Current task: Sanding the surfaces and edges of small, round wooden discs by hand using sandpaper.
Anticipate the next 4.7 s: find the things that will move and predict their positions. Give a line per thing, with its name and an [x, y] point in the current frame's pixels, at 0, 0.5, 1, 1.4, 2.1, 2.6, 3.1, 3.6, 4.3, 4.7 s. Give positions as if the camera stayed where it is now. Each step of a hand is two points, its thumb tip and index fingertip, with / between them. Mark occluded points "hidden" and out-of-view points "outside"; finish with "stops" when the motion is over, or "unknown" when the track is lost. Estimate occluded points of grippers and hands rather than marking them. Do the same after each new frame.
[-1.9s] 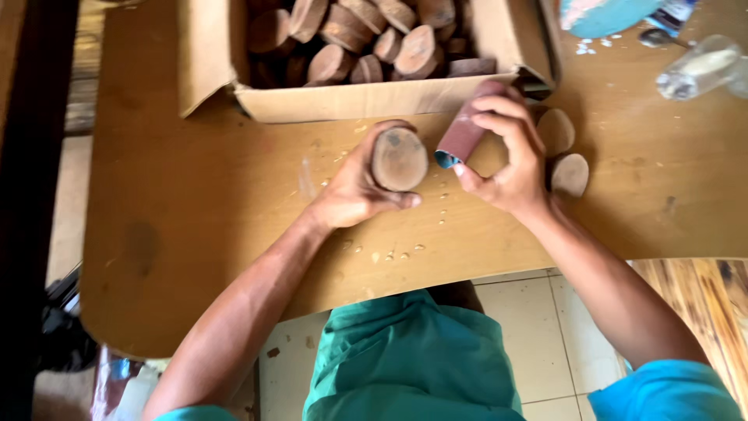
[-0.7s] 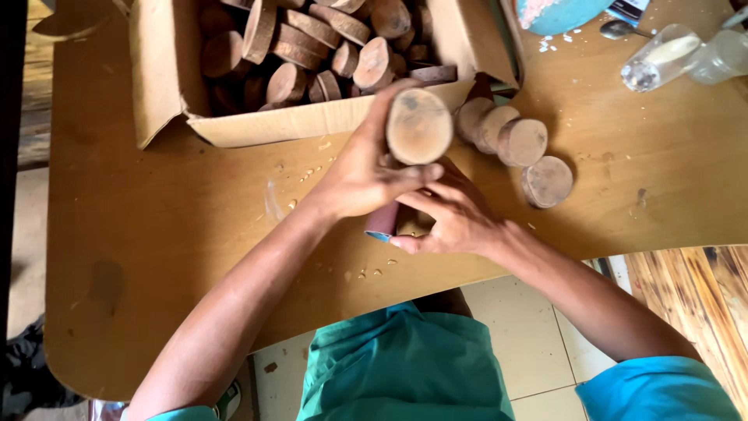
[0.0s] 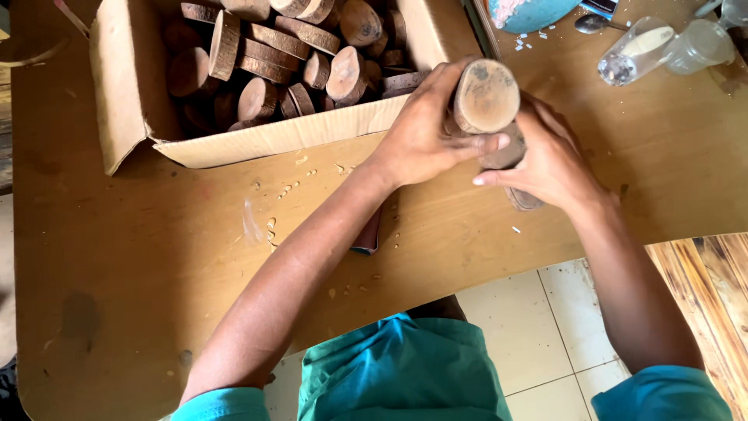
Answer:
pale wooden disc with dark spot: [487, 96] [476, 95] [471, 95] [468, 102] [471, 128] [476, 125] [473, 125] hidden hidden hidden
stack of wooden discs: [504, 149] [496, 133] [499, 124] hidden hidden hidden [471, 148] [454, 131] [447, 137] [447, 137]
brown wooden disc: [524, 198] [524, 198] [524, 198] [524, 198] [524, 198] [529, 178] [521, 117] [482, 118] stops
reddish wooden disc: [224, 46] [224, 46] [224, 46] [224, 46] [224, 46] [224, 46] [224, 46] [224, 46] [243, 68] [246, 50]
left hand: [503, 144]/[486, 64] [498, 138]/[478, 66] [492, 140]/[471, 62] [487, 149]/[465, 70] [488, 163]/[456, 101] [497, 161]/[461, 104] [494, 167]/[454, 101] [455, 176]/[437, 107] [248, 78]/[233, 37] [242, 86]/[218, 30]
right hand: [480, 181]/[506, 91] [465, 164]/[482, 93] [473, 135]/[488, 93] [456, 142]/[479, 81] [462, 171]/[474, 87] [518, 220]/[521, 147] [498, 159]/[543, 70] [461, 162]/[487, 73] [381, 277]/[373, 186] [383, 284]/[372, 187]

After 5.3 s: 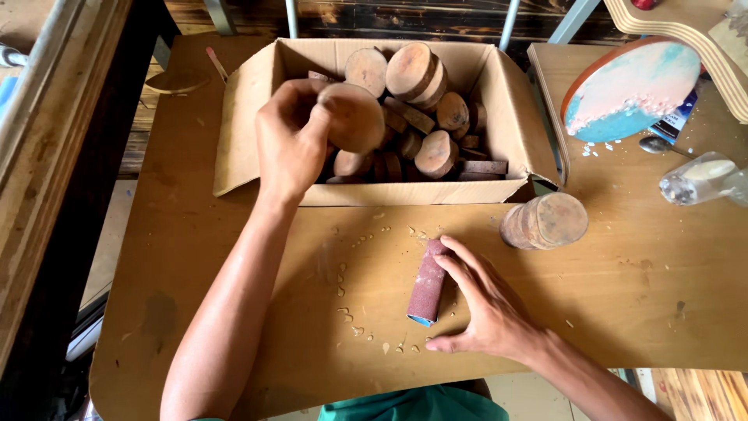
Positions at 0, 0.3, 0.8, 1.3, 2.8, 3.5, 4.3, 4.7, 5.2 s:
maroon sandpaper roll: [429, 282] [429, 282] [423, 293] [445, 292] [424, 271] [429, 260] [418, 277] [406, 269] [399, 299]
reddish wooden disc: [351, 117] [383, 166] [390, 242] [410, 244] [402, 268] [401, 263] [398, 266] [391, 263] [391, 257]
left hand: [328, 101]/[325, 88] [362, 127]/[369, 125] [361, 198]/[384, 202] [389, 276]/[392, 220] [393, 234]/[422, 247] [391, 235]/[423, 246] [387, 241]/[406, 254] [386, 234]/[416, 250] [395, 236]/[417, 255]
right hand: [428, 347]/[437, 256] [424, 343]/[434, 252] [409, 324]/[427, 243] [423, 317]/[440, 256] [397, 309]/[429, 256] [401, 274]/[426, 233] [392, 296]/[410, 253] [393, 309]/[397, 244] [397, 300]/[397, 252]

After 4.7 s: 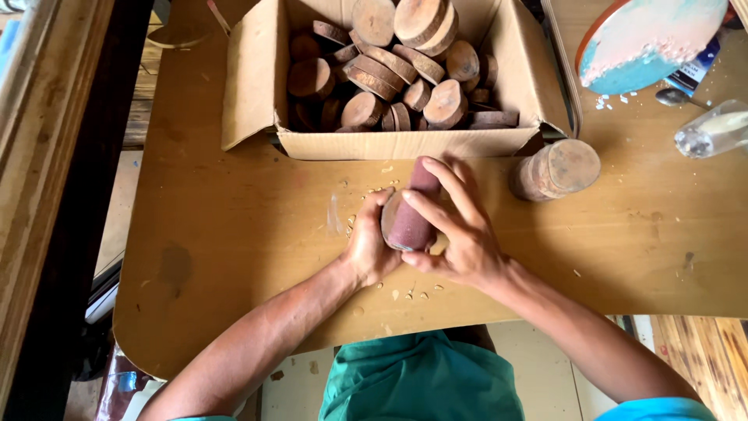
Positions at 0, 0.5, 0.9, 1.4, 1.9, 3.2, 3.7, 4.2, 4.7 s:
maroon sandpaper roll: [416, 206] [409, 237] [424, 199] [425, 187] [422, 179] [405, 234] [418, 207] [416, 206] [407, 223]
left hand: [395, 189]/[425, 205] [404, 189]/[425, 210] [398, 190]/[426, 207] [397, 194]/[425, 209] [397, 191]/[425, 208] [402, 195]/[424, 216] [401, 189]/[423, 208] [405, 191]/[428, 211] [408, 199]/[422, 207]
right hand: [402, 256]/[407, 192] [406, 250]/[407, 201] [409, 229]/[443, 189] [408, 239]/[429, 190] [409, 226]/[435, 176] [398, 279]/[414, 195] [407, 261]/[433, 185] [402, 246]/[428, 188] [396, 261]/[421, 202]

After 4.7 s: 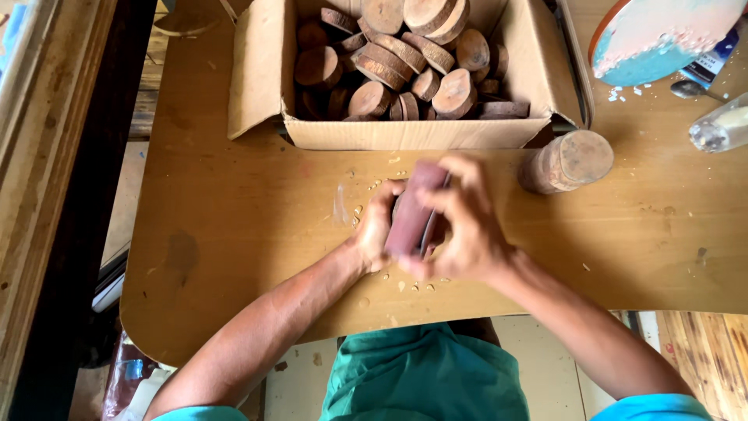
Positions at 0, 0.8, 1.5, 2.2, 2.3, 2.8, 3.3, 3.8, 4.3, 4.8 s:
maroon sandpaper roll: [415, 212] [441, 162] [413, 220] [437, 189] [413, 226] [406, 233] [409, 228] [434, 204] [442, 192] [446, 180]
reddish wooden disc: [397, 208] [416, 214] [396, 210] [411, 213] [400, 205] [404, 207] [407, 209] [411, 211] [414, 216] [418, 216]
left hand: [416, 187]/[430, 196] [408, 180]/[435, 199] [418, 188]/[434, 211] [410, 182]/[440, 202] [413, 185]/[433, 203] [413, 188]/[432, 207] [413, 194]/[432, 217] [411, 184]/[429, 200] [406, 183]/[428, 199] [408, 182]/[433, 206]
right hand: [403, 250]/[429, 190] [415, 204]/[452, 151] [404, 268]/[424, 206] [419, 228]/[452, 173] [402, 280]/[426, 206] [396, 271]/[416, 209] [396, 271]/[415, 208] [420, 267]/[440, 197] [422, 244]/[451, 183] [422, 230]/[451, 173]

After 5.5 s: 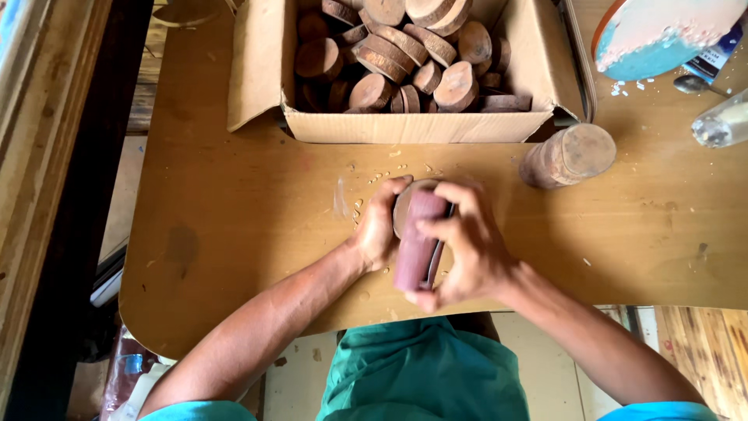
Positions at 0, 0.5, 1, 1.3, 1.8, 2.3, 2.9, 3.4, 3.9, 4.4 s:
maroon sandpaper roll: [420, 241] [419, 241] [433, 207] [426, 216] [408, 243] [410, 240] [442, 182] [444, 188] [440, 155] [443, 162]
reddish wooden disc: [413, 205] [412, 205] [410, 203] [411, 204] [417, 195] [418, 189] [415, 204] stops
right hand: [411, 286]/[432, 220] [403, 287]/[420, 218] [423, 282]/[438, 183] [414, 275]/[435, 193] [398, 281]/[413, 237] [402, 281]/[412, 238] [425, 239]/[440, 193] [429, 240]/[436, 191] [419, 194]/[435, 153] [421, 189]/[438, 153]

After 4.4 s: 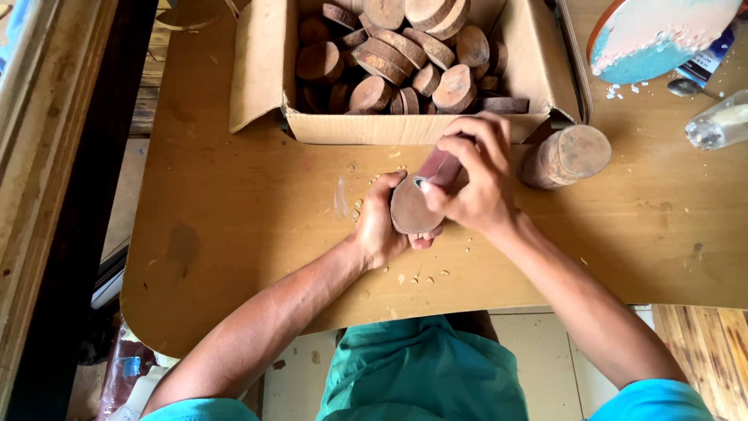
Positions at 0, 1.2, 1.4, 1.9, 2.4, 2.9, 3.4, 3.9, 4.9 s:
maroon sandpaper roll: [442, 164] [406, 235] [423, 219] [430, 205] [427, 183] [426, 195] [448, 193] [446, 180] [426, 169]
reddish wooden disc: [417, 206] [399, 199] [407, 201] [410, 204] [413, 209] [411, 209] [416, 204] stops
right hand: [420, 190]/[437, 155] [398, 272]/[398, 224] [415, 254]/[412, 207] [417, 235]/[421, 197] [406, 216]/[416, 180] [406, 227]/[415, 187] [427, 221]/[437, 184] [422, 207]/[436, 170] [410, 197]/[422, 160]

